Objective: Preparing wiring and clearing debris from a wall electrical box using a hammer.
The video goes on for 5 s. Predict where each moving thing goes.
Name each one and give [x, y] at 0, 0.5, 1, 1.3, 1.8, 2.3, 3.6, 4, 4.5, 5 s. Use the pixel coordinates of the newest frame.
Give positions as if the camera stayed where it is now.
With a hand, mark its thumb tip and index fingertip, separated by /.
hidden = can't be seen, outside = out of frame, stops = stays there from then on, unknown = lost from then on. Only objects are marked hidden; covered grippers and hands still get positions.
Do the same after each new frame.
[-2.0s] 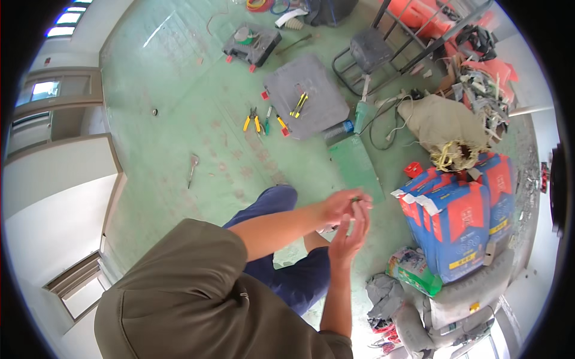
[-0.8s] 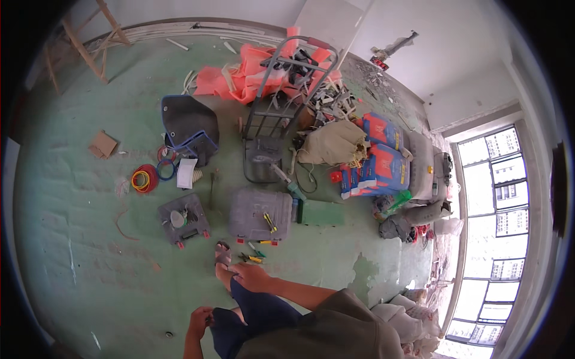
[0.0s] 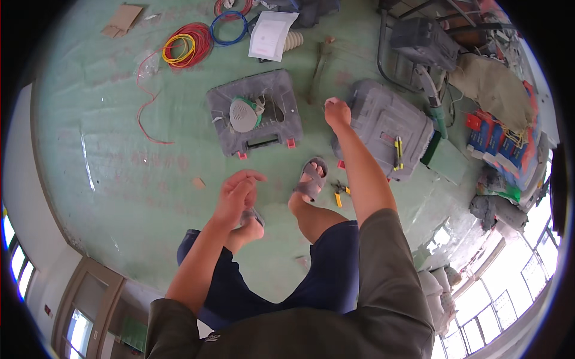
bundle of thin rusty tie wires: [317, 74] [317, 74] [318, 72] [315, 72] [325, 110] [292, 87] [289, 79] [269, 75] [283, 82] [293, 90]
left hand: [251, 182]/[263, 181] [209, 126]/[223, 122] [218, 126]/[229, 123] [221, 119]/[232, 116] [334, 91]/[345, 106] [307, 67]/[316, 83] [279, 55]/[289, 68] [265, 54]/[276, 66] [279, 62]/[289, 76] [292, 72]/[299, 86]
right hand: [328, 100]/[326, 103] [334, 86]/[334, 87] [315, 83]/[320, 81] [313, 85]/[317, 84] [351, 128]/[337, 118] [358, 128]/[352, 114] [367, 160]/[363, 156] [466, 162]/[454, 146] [332, 114]/[334, 97] [318, 111]/[321, 108]

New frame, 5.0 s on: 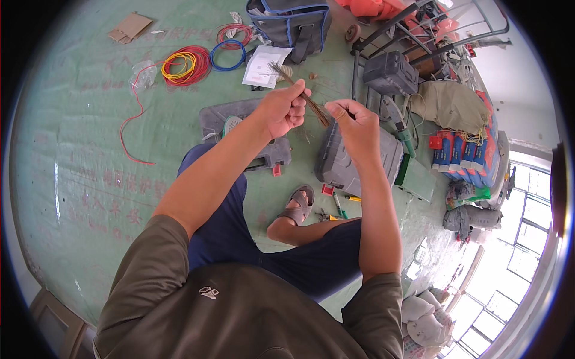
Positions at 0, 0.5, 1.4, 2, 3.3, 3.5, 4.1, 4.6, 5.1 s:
bundle of thin rusty tie wires: [303, 94] [303, 93] [305, 110] [314, 99] stops
single thin tie wire: hidden [327, 108] [421, 135] [359, 137] [347, 127] [349, 134] [343, 133] [342, 132] [337, 134]
left hand: [301, 81]/[305, 94] [298, 81]/[301, 91] [311, 106]/[305, 116] [354, 144]/[352, 139] [340, 125]/[339, 126] [344, 138]/[343, 138] [338, 139]/[339, 139] [336, 138]/[339, 141] [331, 141]/[330, 141]
right hand: [329, 107]/[328, 107] [337, 111]/[340, 116] [426, 137]/[420, 137] [364, 137]/[365, 142] [357, 127]/[353, 120] [354, 128]/[349, 120] [351, 131]/[348, 126] [349, 130]/[347, 126] [342, 131]/[340, 130]

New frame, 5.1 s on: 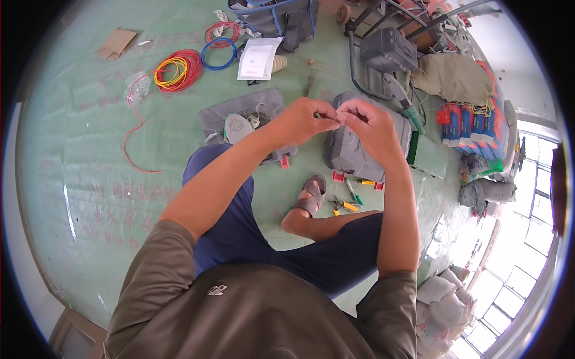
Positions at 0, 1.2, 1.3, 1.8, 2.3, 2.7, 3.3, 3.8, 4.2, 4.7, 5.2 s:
single thin tie wire: [340, 119] [329, 108] [330, 106] [333, 110] [335, 108] [337, 106] [332, 102] stops
left hand: [334, 127]/[333, 127] [328, 114]/[325, 113] [327, 111]/[325, 111] [328, 113]/[327, 112] [329, 110]/[326, 108] [329, 110]/[327, 107] [322, 105]/[323, 102] [323, 107]/[324, 104] [321, 105]/[321, 102] stops
right hand: [344, 116]/[342, 115] [337, 109]/[335, 104] [336, 107]/[335, 102] [338, 107]/[335, 109] [346, 109]/[344, 96] [342, 111]/[341, 105] [343, 112]/[345, 100] [340, 106]/[339, 108] [340, 108]/[341, 101] [338, 111]/[340, 99] [340, 106]/[337, 102]

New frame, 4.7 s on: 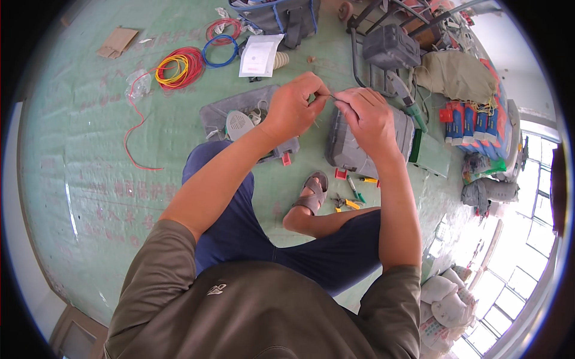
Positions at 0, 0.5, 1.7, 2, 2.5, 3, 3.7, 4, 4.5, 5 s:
single thin tie wire: [333, 97] [334, 96] [328, 105] [331, 102] [344, 103] [339, 113] [330, 103] [357, 91] [415, 78] [416, 75]
small green plastic piece: hidden hidden hidden hidden hidden hidden [298, 108] [295, 98] [296, 87] [286, 80]
left hand: [323, 98]/[323, 95] [323, 98]/[322, 96] [323, 91]/[324, 94] [325, 91]/[322, 95] [324, 104]/[320, 102] [327, 108]/[322, 112] [312, 97]/[318, 101] [298, 91]/[307, 82] [297, 76]/[303, 71] [284, 67]/[290, 67]
right hand: [339, 106]/[341, 95] [342, 102]/[338, 98] [330, 115]/[325, 115] [335, 108]/[332, 108] [357, 102]/[356, 102] [350, 115]/[352, 114] [340, 105]/[340, 103] [365, 95]/[366, 97] [417, 85]/[417, 86] [418, 81]/[418, 83]

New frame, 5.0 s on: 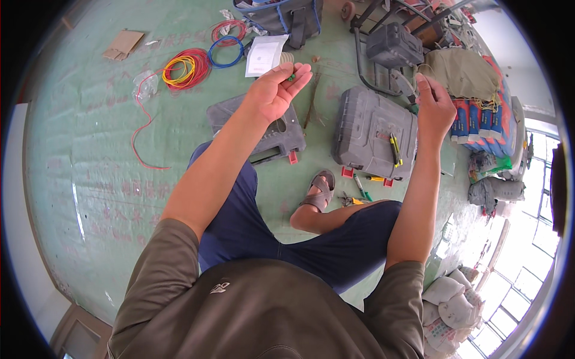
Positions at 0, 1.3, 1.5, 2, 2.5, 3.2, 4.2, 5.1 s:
single thin tie wire: [418, 70] [418, 67] [422, 67] [427, 71] [408, 73] [377, 83] [334, 99] [331, 95]
small green plastic piece: [291, 78] [290, 81] [297, 88] [310, 96] hidden hidden hidden hidden
left hand: [289, 65]/[294, 65] [290, 66]/[294, 68] [298, 71]/[300, 78] [315, 82]/[317, 97] [320, 120]/[324, 120] [330, 127]/[337, 126] [328, 106]/[335, 104] [325, 93]/[329, 96]
right hand: [420, 76]/[421, 78] [420, 73]/[422, 75] [424, 75]/[425, 77] [428, 80]/[431, 83] [412, 80]/[415, 81] [384, 86]/[386, 87] [343, 101]/[338, 96] [339, 101]/[338, 99]

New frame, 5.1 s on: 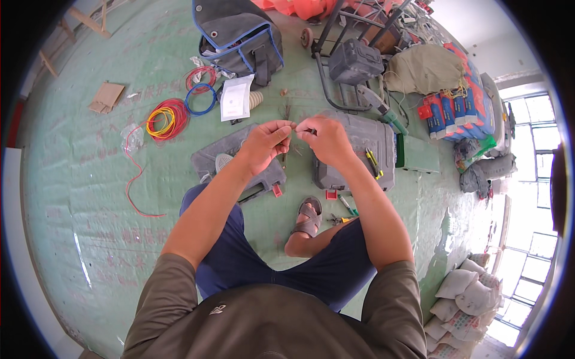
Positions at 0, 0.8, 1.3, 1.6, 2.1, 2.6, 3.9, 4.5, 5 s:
single thin tie wire: [295, 128] [287, 124] [290, 127] [290, 128] [290, 129] [287, 138] [357, 162] [353, 176] [347, 183]
small green plastic piece: hidden hidden hidden hidden hidden [277, 137] hidden [326, 148] [326, 148]
left hand: [288, 127]/[293, 130] [282, 127]/[287, 132] [282, 130]/[285, 131] [281, 126]/[285, 125] [282, 125]/[286, 125] [278, 122]/[282, 125] [262, 128]/[261, 120] [240, 135]/[236, 127] [241, 140]/[246, 131]
right hand: [302, 133]/[302, 130] [300, 129]/[288, 119] [295, 132]/[289, 120] [287, 138]/[290, 118] [290, 138]/[294, 119] [292, 139]/[295, 140] [357, 160]/[357, 164] [354, 169]/[357, 170] [351, 179]/[353, 178]

